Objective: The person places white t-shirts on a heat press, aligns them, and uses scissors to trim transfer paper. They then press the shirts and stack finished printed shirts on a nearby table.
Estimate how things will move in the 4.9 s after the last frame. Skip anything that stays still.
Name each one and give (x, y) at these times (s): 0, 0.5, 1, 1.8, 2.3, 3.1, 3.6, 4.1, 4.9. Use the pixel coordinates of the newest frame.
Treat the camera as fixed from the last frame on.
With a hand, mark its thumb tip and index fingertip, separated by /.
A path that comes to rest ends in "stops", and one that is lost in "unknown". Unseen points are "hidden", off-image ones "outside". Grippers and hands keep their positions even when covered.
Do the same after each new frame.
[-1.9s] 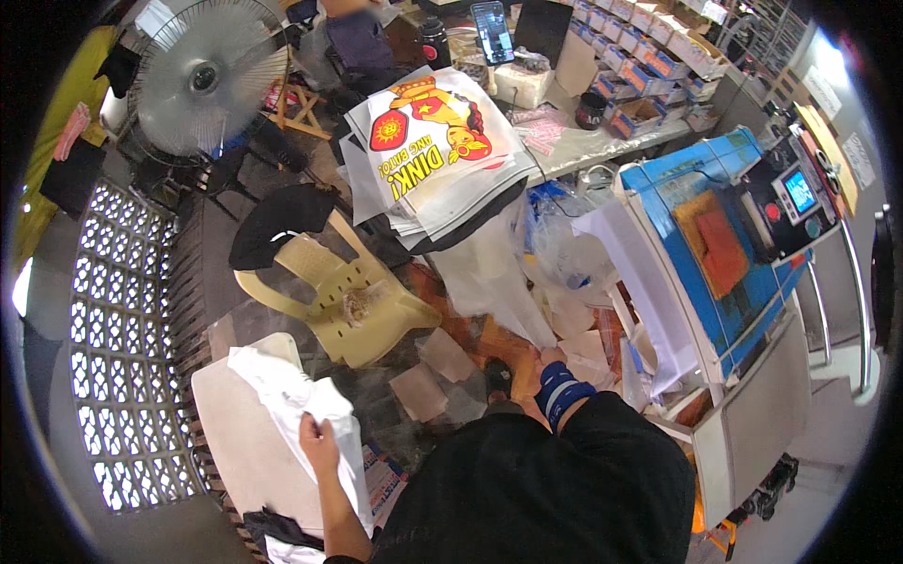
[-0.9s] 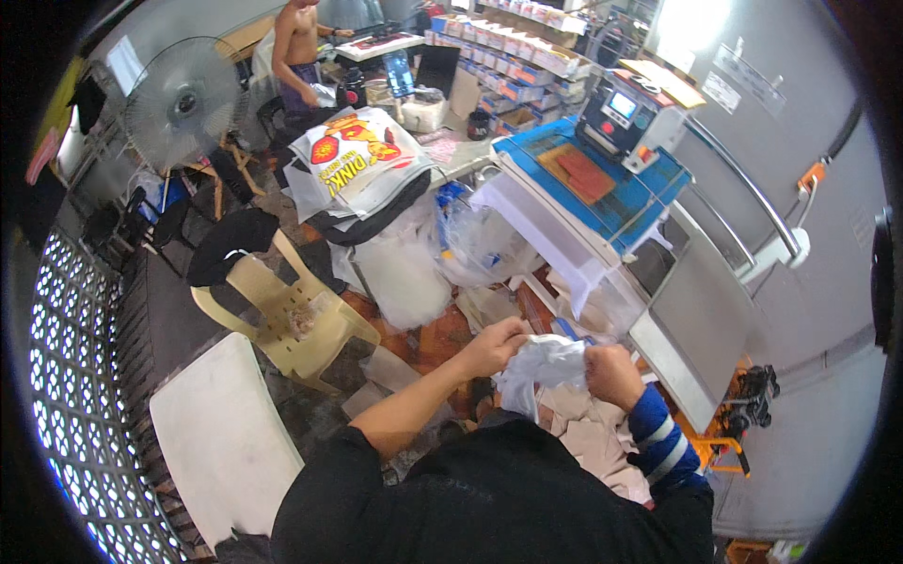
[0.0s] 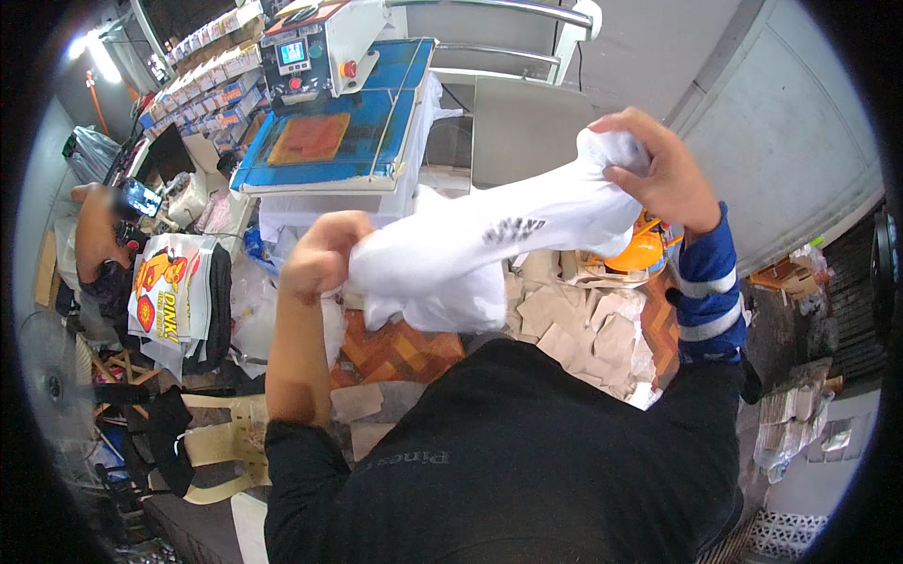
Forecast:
white GRAND SLAM t-shirt: (480, 247) (497, 241) (482, 225) (563, 145) (526, 139) (541, 137) (543, 129) (545, 141) (545, 141)
left hand: (346, 268)/(380, 240) (417, 235)/(406, 210) (346, 220)/(330, 210) (422, 70)/(415, 69) (450, 30)/(443, 32) (474, 190)/(474, 174) (477, 218)/(475, 202) (417, 146)/(414, 142) (479, 164)/(474, 123)
right hand: (616, 165)/(595, 136) (619, 201)/(608, 178) (687, 205)/(680, 196) (719, 161)/(711, 163) (621, 69)/(624, 72) (548, 108)/(538, 101) (636, 199)/(637, 206) (632, 252)/(635, 252) (609, 185)/(589, 186)

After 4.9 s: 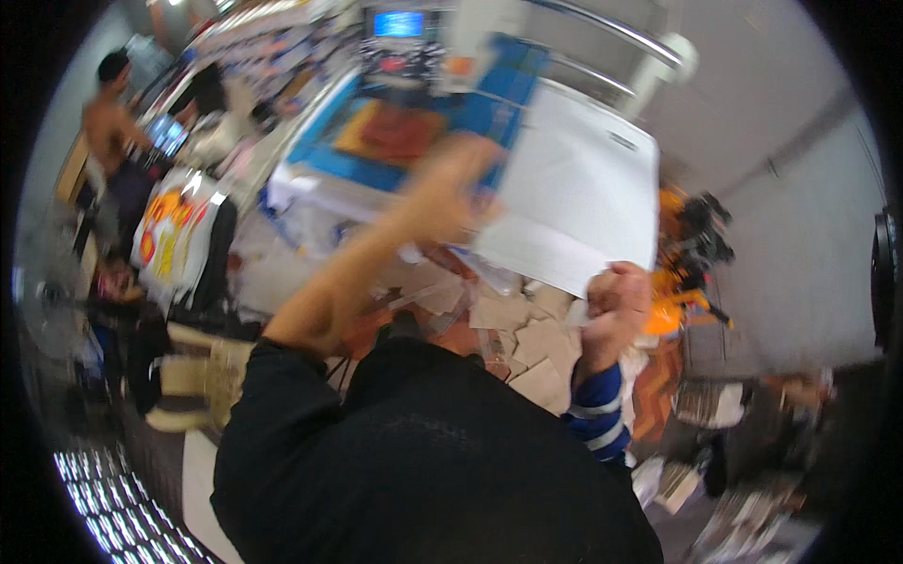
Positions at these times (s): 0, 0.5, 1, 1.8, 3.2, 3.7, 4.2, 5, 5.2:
white t-shirt with DINK cartoon print: (325, 195) (325, 195) (319, 113) (354, 118) (125, 516) (217, 531) (176, 487) stops
DINK cartoon transfer sheet: (176, 233) (176, 233) (176, 233) (176, 233) (176, 233) (176, 233) (176, 233) (155, 197) (154, 190)
blue sliding heat press head: (416, 92) (482, 110) (527, 105) stops
left hand: (491, 202)/(500, 152) (328, 249)/(332, 254) (290, 203)/(299, 205) (243, 199)/(242, 205) unknown
right hand: (632, 275)/(610, 266) (579, 101)/(647, 112) (641, 141)/(686, 153) (655, 154)/(678, 157) (86, 370)/(92, 376) (251, 404)/(249, 395) (371, 281)/(374, 281) (177, 239)/(176, 244) (173, 235)/(174, 238)

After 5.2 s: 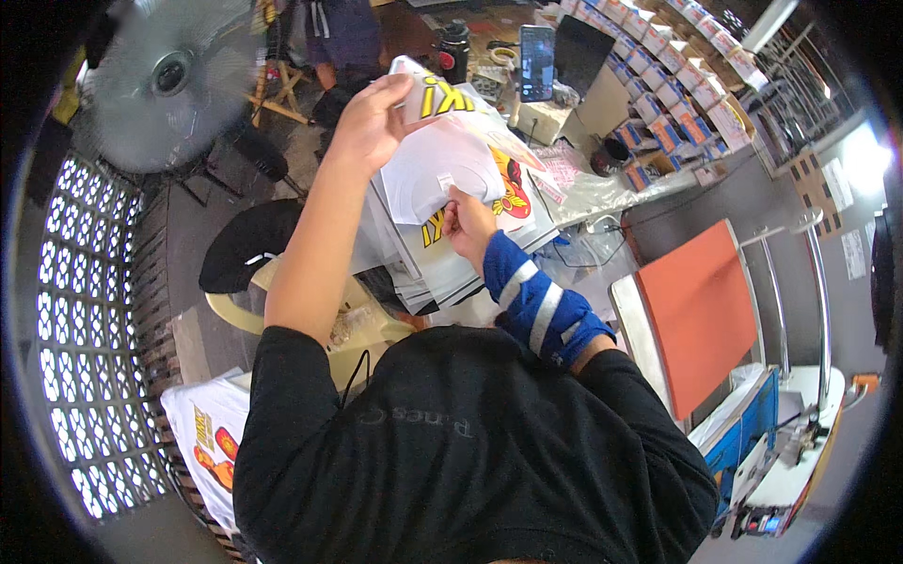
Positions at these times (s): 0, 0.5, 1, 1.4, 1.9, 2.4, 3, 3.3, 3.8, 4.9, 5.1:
plain white t-shirt: (437, 172) (576, 328) (589, 461) (554, 528) (593, 492) (656, 390) (721, 333) (722, 339) (731, 322) (680, 336) (676, 338)
DINK cartoon transfer sheet: (473, 116) (432, 195) (423, 156) stops
brown cardboard insert: hidden hidden (599, 436) (569, 513) hidden hidden hidden hidden hidden hidden hidden
left hand: (399, 81)/(410, 80) (336, 217)/(331, 212) (557, 403)/(576, 398) (542, 476)/(540, 472) (576, 478)/(582, 468) (602, 285)/(611, 284) (663, 228)/(663, 221) (663, 225)/(667, 218) (704, 191)/(700, 180) (584, 241)/(576, 245) (545, 244)/(542, 237)
right hand: (447, 195)/(445, 199) (643, 358)/(649, 340) (586, 471)/(600, 471) (556, 534)/(552, 535) (540, 466)/(547, 458) (623, 468)/(628, 461) (713, 449)/(708, 446) (705, 460)/(711, 455) (766, 409)/(766, 413) (652, 445)/(644, 444) (683, 438)/(682, 441)

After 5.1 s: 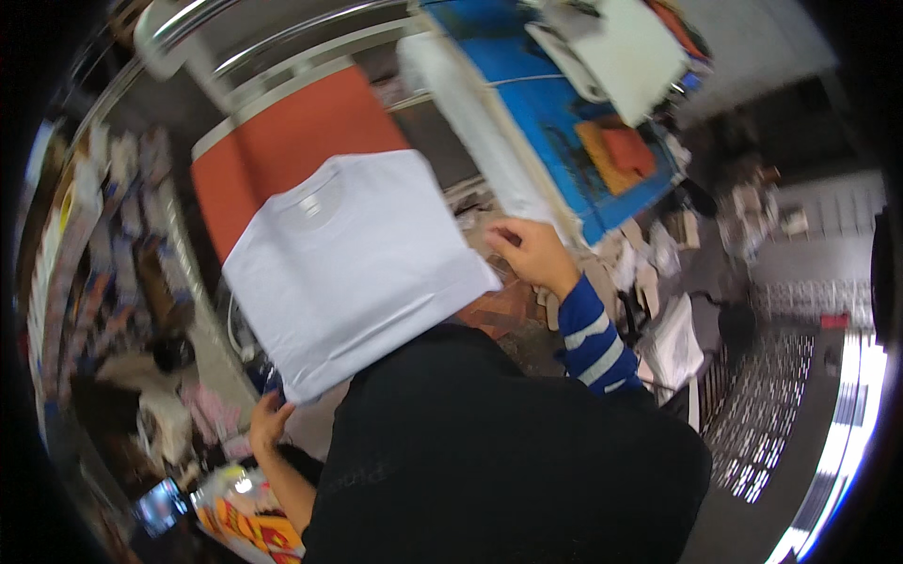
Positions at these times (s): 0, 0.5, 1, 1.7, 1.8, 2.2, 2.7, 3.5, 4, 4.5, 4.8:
plain white t-shirt: (353, 268) (323, 267) (323, 267) (333, 272) (335, 268) (337, 271) (336, 276) (350, 281) (331, 291) (328, 285) (322, 288)
small red silicone pad: (626, 149) (636, 151) (357, 305) (297, 170) hidden hidden hidden hidden hidden hidden hidden
left hand: (281, 394)/(274, 387) (246, 334)/(246, 335) (319, 293)/(318, 274) (285, 163)/(288, 158) (297, 173)/(300, 170) (294, 201)/(285, 196) (295, 205)/(289, 199) (322, 221)/(303, 201) (191, 382)/(191, 381) (100, 330)/(102, 318) (41, 344)/(40, 342)
right hand: (502, 237)/(506, 227) (638, 156)/(663, 159) (371, 302)/(369, 286) (329, 183)/(331, 174) (327, 181)/(328, 171) (330, 182)/(328, 175) (327, 189)/(331, 179) (320, 210)/(315, 193) (316, 205)/(317, 181) (320, 208)/(320, 186) (322, 211)/(322, 189)

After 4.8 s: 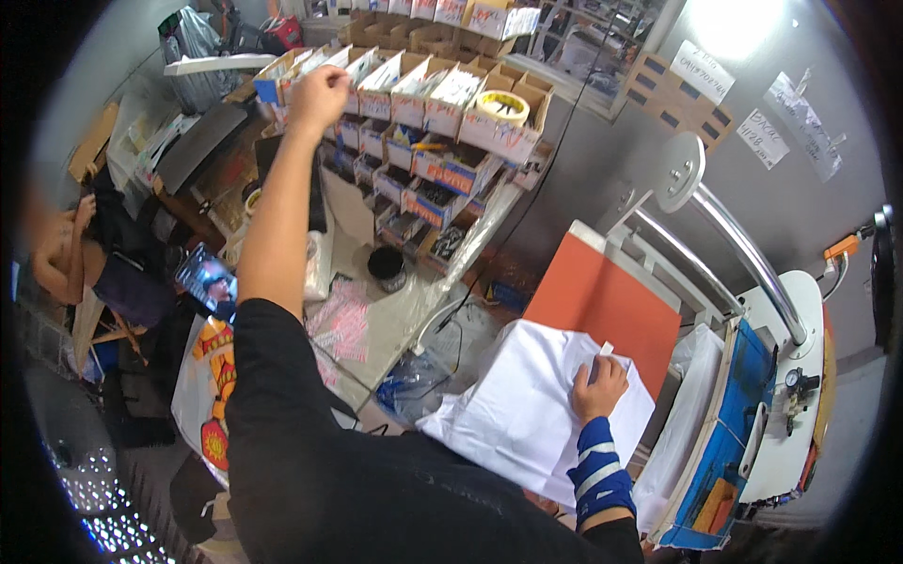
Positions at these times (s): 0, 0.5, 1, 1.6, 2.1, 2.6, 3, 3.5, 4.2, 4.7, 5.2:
small neck label transfer: hidden hidden hidden (357, 49) (517, 384) (588, 370) stops
left hand: (348, 81)/(345, 79) (344, 60)/(343, 60) (338, 76)/(353, 71) (343, 47)/(343, 43) (513, 360)/(519, 358) (567, 367)/(581, 360) (576, 347)/(586, 343) (566, 380)/(578, 373) (561, 380)/(579, 375) stops
right hand: (583, 368)/(598, 359) (585, 373)/(600, 362) (585, 374)/(600, 362) (585, 371)/(600, 359) (598, 410)/(600, 406) (592, 381)/(599, 373) (597, 375)/(612, 367) (592, 401)/(598, 384) stops

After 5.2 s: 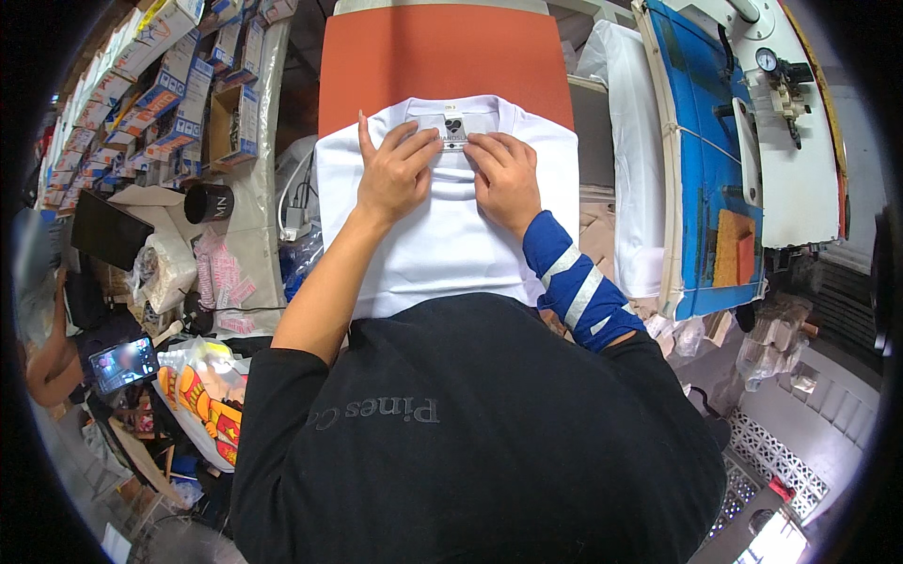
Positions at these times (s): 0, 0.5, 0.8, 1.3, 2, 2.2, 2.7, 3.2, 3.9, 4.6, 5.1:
white GRAND SLAM t-shirt: (636, 155) (636, 155) (636, 155) (636, 155) (636, 155) (636, 155) (636, 155) (664, 165) (723, 205) (570, 413) (572, 384)
blue sliding heat press head: (738, 152) (738, 152) (738, 152) (727, 155) (626, 161) (534, 128) (446, 102) stops
left hand: (420, 161)/(441, 146) (383, 133)/(396, 124) (281, 261)/(283, 250) (343, 317)/(339, 305) (394, 355)/(399, 359) (408, 373)/(408, 376) (418, 388)/(418, 388) (552, 282)/(552, 279) (685, 295)/(694, 286) (640, 469)/(649, 456) (556, 430)/(545, 420)
right hand: (482, 170)/(468, 148) (563, 153)/(559, 141) (775, 248)/(774, 250) (769, 230)/(761, 234) (665, 311)/(794, 325) (596, 338)/(764, 353) (666, 254)/(681, 243) (722, 262)/(727, 257) (756, 372)/(760, 368) (602, 449)/(586, 452) (656, 460)/(647, 466)

